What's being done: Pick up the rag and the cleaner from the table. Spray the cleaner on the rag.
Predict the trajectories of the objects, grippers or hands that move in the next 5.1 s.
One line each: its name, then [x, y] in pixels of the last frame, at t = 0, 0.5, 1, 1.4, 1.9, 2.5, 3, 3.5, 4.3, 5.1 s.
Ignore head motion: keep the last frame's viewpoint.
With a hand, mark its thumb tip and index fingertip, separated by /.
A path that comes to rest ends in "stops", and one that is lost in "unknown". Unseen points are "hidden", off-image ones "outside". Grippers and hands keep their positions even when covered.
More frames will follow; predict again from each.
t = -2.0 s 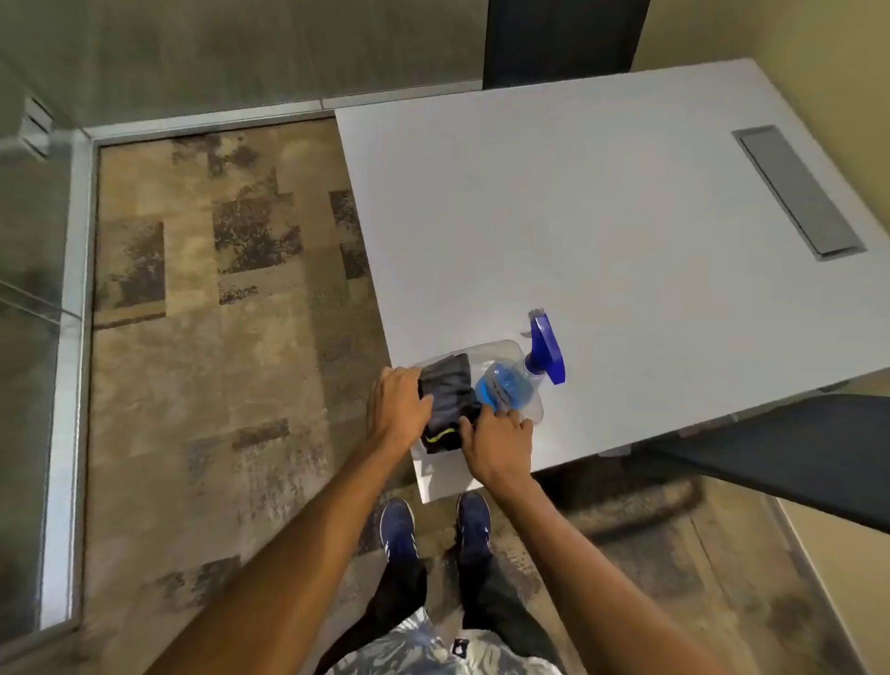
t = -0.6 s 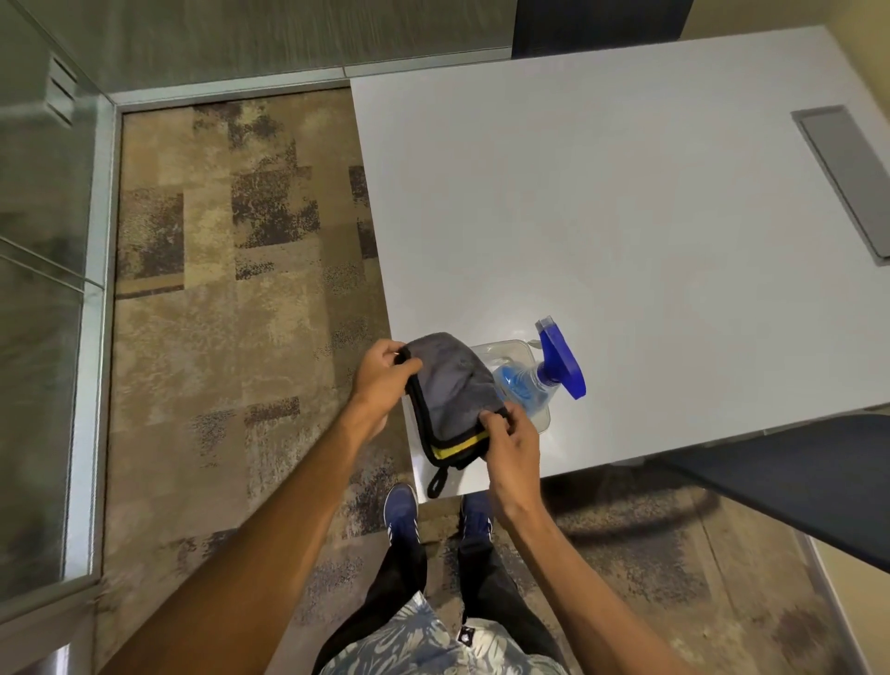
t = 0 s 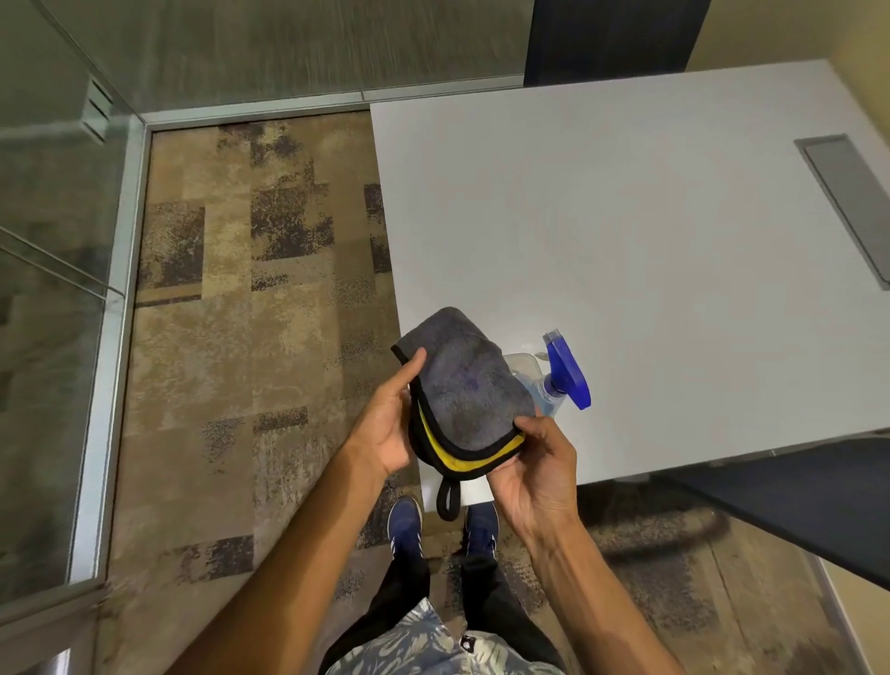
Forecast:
grey and yellow rag: [463, 391] [445, 365] [419, 367] [409, 360] [414, 307] [427, 271] [439, 275] [436, 266] [425, 291] [398, 334]
blue cleaner spray bottle: [552, 383] [552, 383] [552, 383] [543, 392] [571, 398] [536, 440] [539, 423] [551, 442] [581, 385] [527, 386]
left hand: [432, 355]/[460, 369] [451, 364]/[434, 324] [422, 364]/[424, 342] [362, 317]/[410, 318] [358, 259]/[418, 262] [371, 215]/[432, 232] [393, 214]/[449, 233] [377, 205]/[435, 221] [364, 235]/[424, 243] [352, 290]/[398, 288]
right hand: [509, 418]/[498, 380] [486, 412]/[494, 388] [529, 411]/[567, 358] [539, 368]/[547, 339] [552, 337]/[553, 310] [490, 350]/[500, 365] [502, 331]/[513, 337] [519, 353]/[536, 353] [590, 329]/[595, 303] [528, 360]/[539, 328]

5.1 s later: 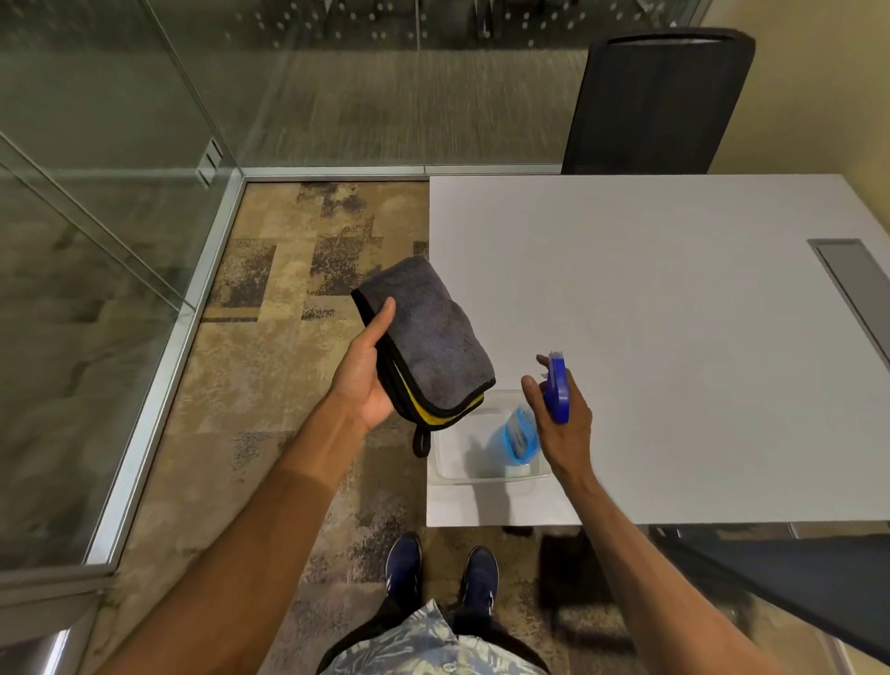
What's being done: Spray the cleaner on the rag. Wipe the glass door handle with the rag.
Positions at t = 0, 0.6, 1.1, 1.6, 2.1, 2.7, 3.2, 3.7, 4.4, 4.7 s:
grey and yellow rag: [427, 342] [430, 347] [442, 350] [462, 381] [391, 436] outside outside outside outside hidden
left hand: [398, 302]/[432, 308] [401, 306]/[437, 312] [417, 310]/[449, 314] [442, 341]/[466, 337] [361, 397]/[381, 369] outside outside outside unknown
right hand: [530, 381]/[543, 359] [532, 393]/[551, 371] [535, 452]/[589, 403] [546, 468]/[536, 449] [432, 476]/[431, 433] outside outside outside outside unknown

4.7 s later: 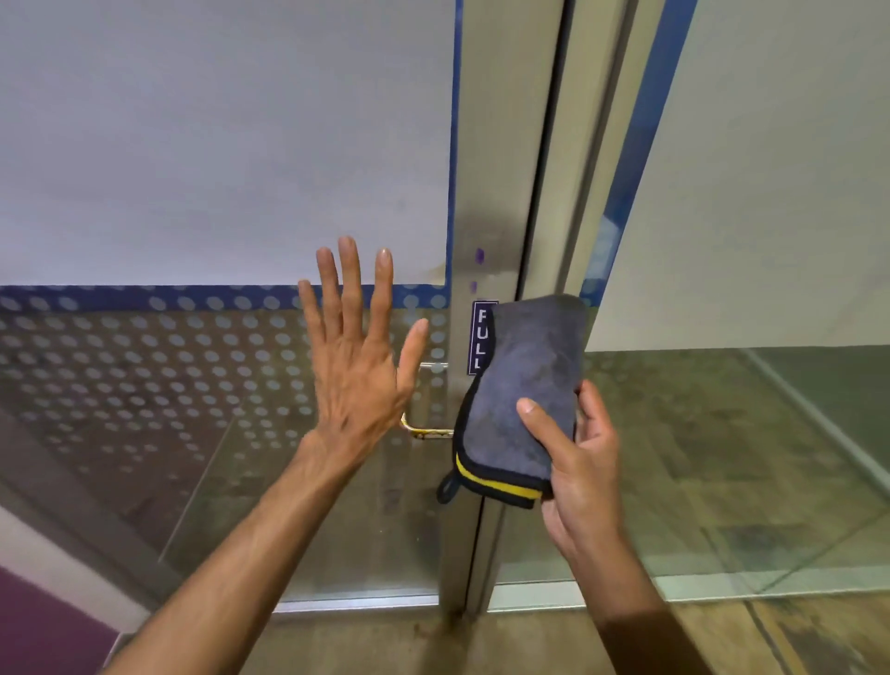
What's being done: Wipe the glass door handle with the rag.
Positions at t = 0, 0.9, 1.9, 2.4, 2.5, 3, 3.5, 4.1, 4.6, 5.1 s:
grey and yellow rag: [521, 398] [481, 230] [494, 358] [512, 197] [486, 202] [465, 281] [464, 346] [530, 316] [480, 236] [466, 332]
left hand: [415, 314]/[369, 253] [391, 271]/[357, 219] [393, 270]/[359, 219] [393, 270]/[357, 219] [392, 270]/[356, 220] [392, 272]/[358, 221] [392, 269]/[355, 218] [394, 270]/[358, 219] [380, 277]/[344, 227] [380, 271]/[344, 221]
right hand: [518, 402]/[545, 369] [471, 278]/[485, 249] [494, 370]/[491, 354] [498, 261]/[508, 223] [478, 259]/[490, 217] [464, 316]/[470, 297] [473, 383]/[472, 368] [528, 333]/[531, 304] [472, 287]/[482, 249] [474, 374]/[470, 350]

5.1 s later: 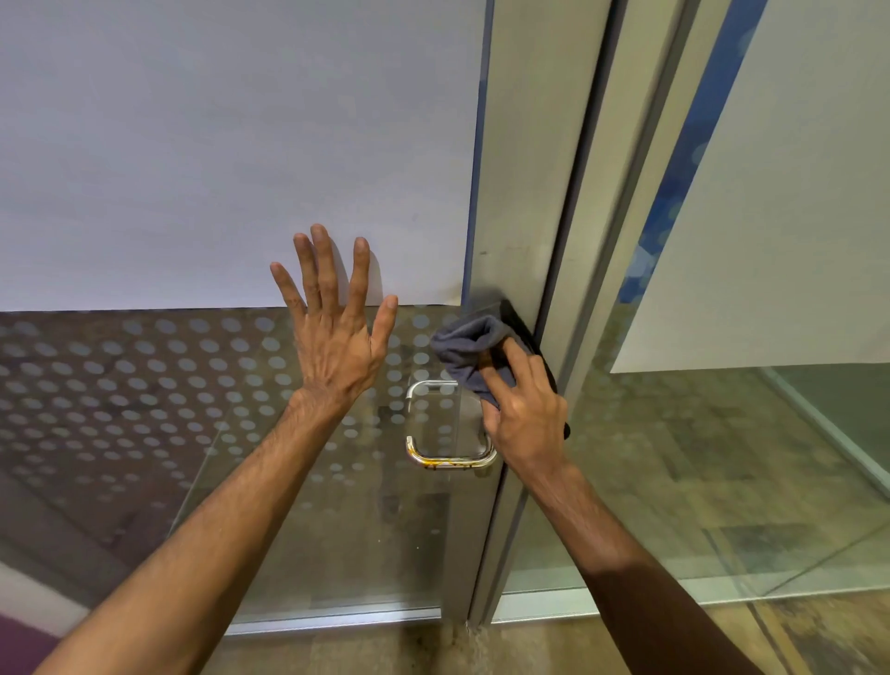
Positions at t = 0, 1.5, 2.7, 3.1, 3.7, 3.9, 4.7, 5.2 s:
grey and yellow rag: [483, 355] [540, 515] [490, 456] [478, 456] [466, 460] [458, 461] [392, 481] [447, 501]
right hand: [492, 401]/[487, 376] [538, 527]/[550, 500] [486, 420]/[478, 442] [475, 441]/[467, 447] [468, 456]/[463, 446] [453, 457]/[451, 445] [388, 484]/[401, 472] [436, 518]/[463, 481]

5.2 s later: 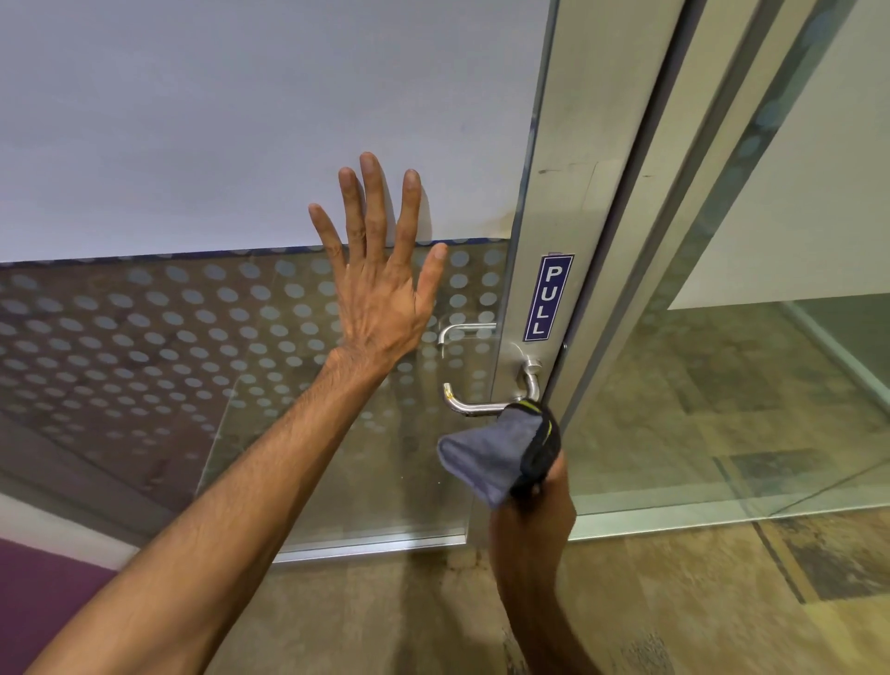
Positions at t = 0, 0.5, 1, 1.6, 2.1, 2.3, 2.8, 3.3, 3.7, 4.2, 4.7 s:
grey and yellow rag: [501, 451] [447, 395] [469, 392] [478, 397] [522, 403] [531, 402] [566, 430] [563, 437] [519, 413] [498, 422] [424, 426]
right hand: [491, 468]/[515, 429] [417, 428]/[461, 375] [450, 428]/[443, 393] [477, 415]/[461, 408] [522, 419]/[508, 422] [532, 418]/[518, 422] [575, 440]/[584, 405] [596, 427]/[570, 413] [534, 379]/[518, 383] [514, 398]/[516, 408] [443, 403]/[439, 414]

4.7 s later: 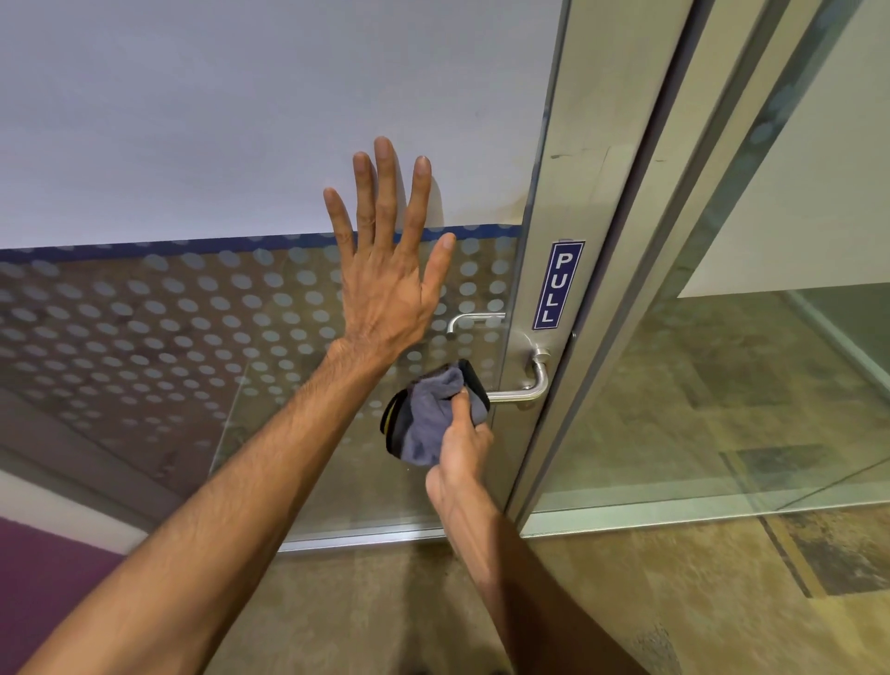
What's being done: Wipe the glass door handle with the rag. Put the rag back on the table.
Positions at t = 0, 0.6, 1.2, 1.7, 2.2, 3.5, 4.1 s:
grey and yellow rag: [434, 413] [401, 395] [405, 442] [485, 452] [559, 505] outside hidden
left hand: [445, 224]/[411, 159] [442, 224]/[406, 160] [446, 223]/[410, 159] [458, 265]/[413, 192] [558, 491]/[527, 485] outside/[657, 640] unknown
right hand: [453, 391]/[449, 402] [421, 370]/[415, 370] [430, 402]/[403, 403] [534, 440]/[522, 437] [596, 471]/[577, 457] outside unknown

